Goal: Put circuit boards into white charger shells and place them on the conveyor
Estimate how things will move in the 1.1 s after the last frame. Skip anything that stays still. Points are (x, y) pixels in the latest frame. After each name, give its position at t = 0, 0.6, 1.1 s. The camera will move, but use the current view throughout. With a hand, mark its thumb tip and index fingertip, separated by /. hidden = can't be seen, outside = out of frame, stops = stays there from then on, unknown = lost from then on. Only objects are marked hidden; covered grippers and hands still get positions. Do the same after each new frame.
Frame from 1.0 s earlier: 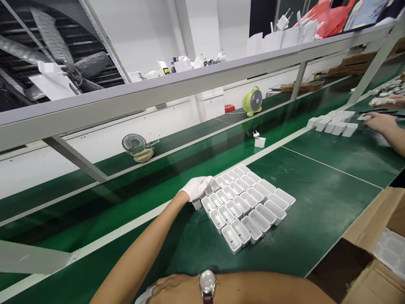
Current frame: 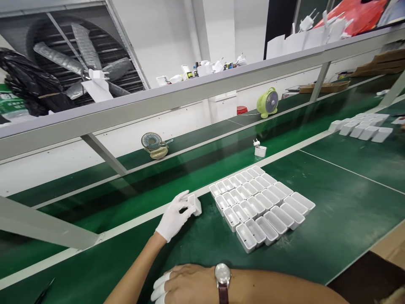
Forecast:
white charger shell: (195, 205) (151, 243) (150, 246)
left hand: (196, 206)/(197, 210) (164, 250)/(157, 222) (170, 252)/(165, 229)

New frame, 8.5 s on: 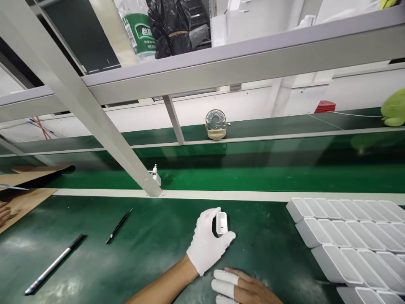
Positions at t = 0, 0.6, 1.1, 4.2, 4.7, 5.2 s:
white charger shell: (221, 223) (222, 223) (226, 230) (224, 221) stops
left hand: (226, 233)/(218, 209) (226, 231)/(223, 210) (233, 245)/(230, 218) (252, 291)/(239, 284) (259, 292)/(240, 287) (260, 297)/(247, 289)
right hand: outside/(213, 290) outside outside unknown

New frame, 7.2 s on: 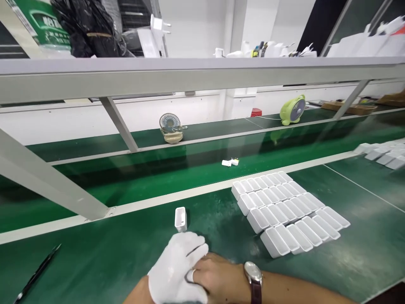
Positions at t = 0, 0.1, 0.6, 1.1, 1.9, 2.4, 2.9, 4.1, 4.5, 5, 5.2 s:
white charger shell: (181, 220) (181, 220) (164, 224) (166, 225) (167, 227) (168, 230) (168, 234) (174, 241) (174, 245) stops
circuit board with attached white plug cap: (231, 162) (231, 162) (231, 162) (200, 173) (182, 229) (181, 278) (164, 245) (155, 258) stops
left hand: (206, 282)/(201, 254) (189, 242)/(181, 215) (171, 229)/(167, 209) (169, 232)/(164, 210) (171, 235)/(165, 212) (175, 242)/(165, 214) (171, 242)/(168, 217) (178, 248)/(174, 224) (177, 249)/(174, 227) (176, 251)/(177, 229) (178, 250)/(177, 229)

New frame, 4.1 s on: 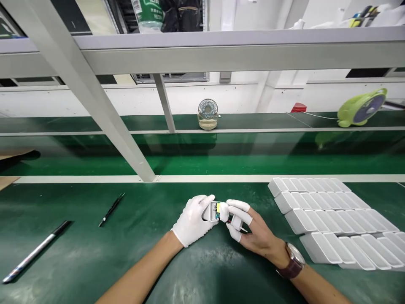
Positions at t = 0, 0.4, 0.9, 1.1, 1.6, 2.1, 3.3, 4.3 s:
circuit board with attached white plug cap: (223, 214) (217, 216) (217, 216) (217, 216) (217, 216) (221, 221) (208, 212) (212, 207)
left hand: (214, 218)/(213, 197) (214, 218)/(214, 199) (212, 219)/(215, 201) (214, 219)/(216, 202) (215, 219)/(217, 202) (216, 224)/(221, 210) (216, 215)/(217, 209) (211, 209)/(213, 200)
right hand: (235, 224)/(229, 208) (233, 226)/(228, 210) (232, 226)/(226, 210) (232, 226)/(225, 210) (231, 226)/(225, 209) (228, 230)/(226, 209) (227, 227)/(217, 216) (224, 220)/(218, 207)

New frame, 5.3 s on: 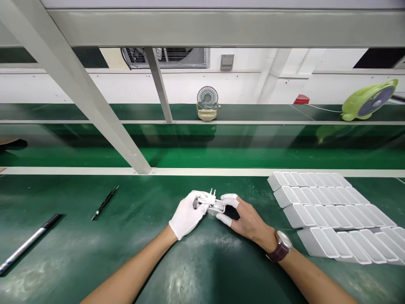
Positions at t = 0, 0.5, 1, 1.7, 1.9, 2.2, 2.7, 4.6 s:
white charger shell: (216, 209) (217, 209) (216, 207) (219, 205) (218, 209) (217, 208) (216, 213) (180, 147)
circuit board with attached white plug cap: (212, 202) (214, 202) (213, 202) (216, 189) (211, 193) (214, 191) (213, 205) (175, 143)
left hand: (208, 203)/(208, 201) (209, 203)/(209, 201) (208, 203)/(208, 201) (217, 223)/(215, 194) (218, 220)/(217, 196) (217, 221)/(214, 193) (206, 205)/(207, 203) (183, 158)/(177, 155)
right hand: (221, 217)/(221, 204) (221, 216)/(219, 203) (222, 215)/(220, 200) (226, 201)/(217, 198) (225, 202)/(215, 205) (225, 203)/(217, 202) (221, 219)/(216, 207) (206, 259)/(217, 257)

